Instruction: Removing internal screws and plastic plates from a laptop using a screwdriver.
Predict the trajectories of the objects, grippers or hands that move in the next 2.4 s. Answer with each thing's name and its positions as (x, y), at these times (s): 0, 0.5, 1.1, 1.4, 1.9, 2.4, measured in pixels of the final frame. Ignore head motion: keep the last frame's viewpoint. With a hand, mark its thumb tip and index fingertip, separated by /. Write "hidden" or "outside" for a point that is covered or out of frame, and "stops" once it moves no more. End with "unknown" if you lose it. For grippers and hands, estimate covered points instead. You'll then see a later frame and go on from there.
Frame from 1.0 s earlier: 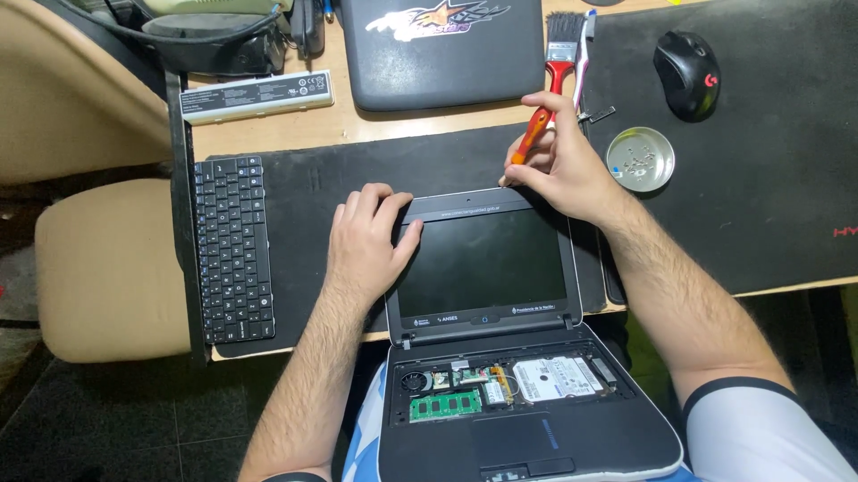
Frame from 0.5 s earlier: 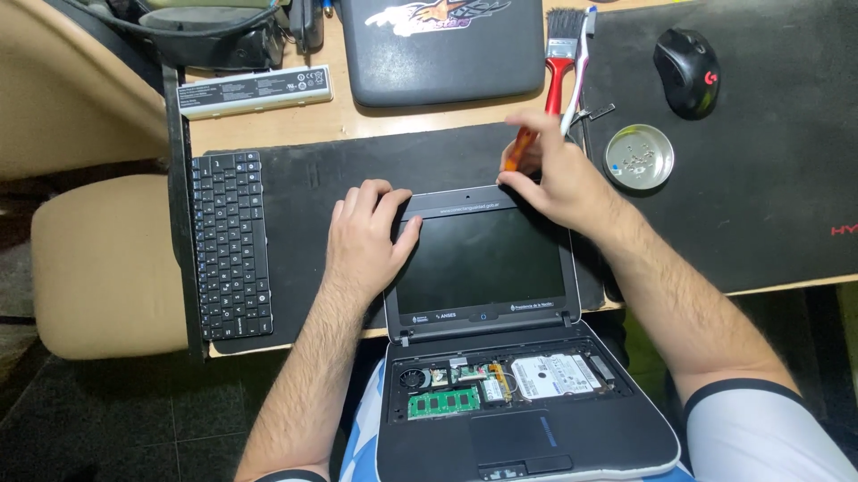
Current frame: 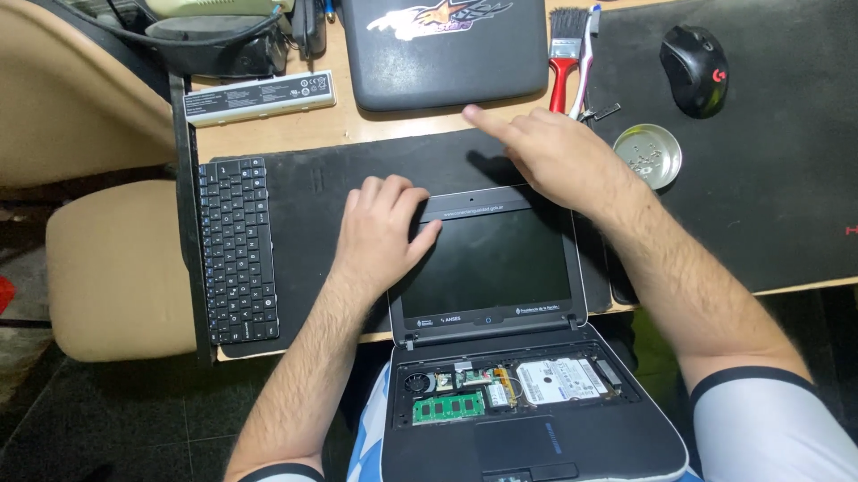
left hand: (437, 221)/(424, 197) (451, 220)/(434, 195) (463, 221)/(420, 194) (464, 225)/(415, 197) (465, 226)/(414, 202) (456, 223)/(399, 202)
right hand: (513, 150)/(473, 108) (494, 223)/(502, 192) (501, 216)/(523, 185) (500, 219)/(533, 187) (493, 219)/(540, 188) (535, 200)/(560, 196)

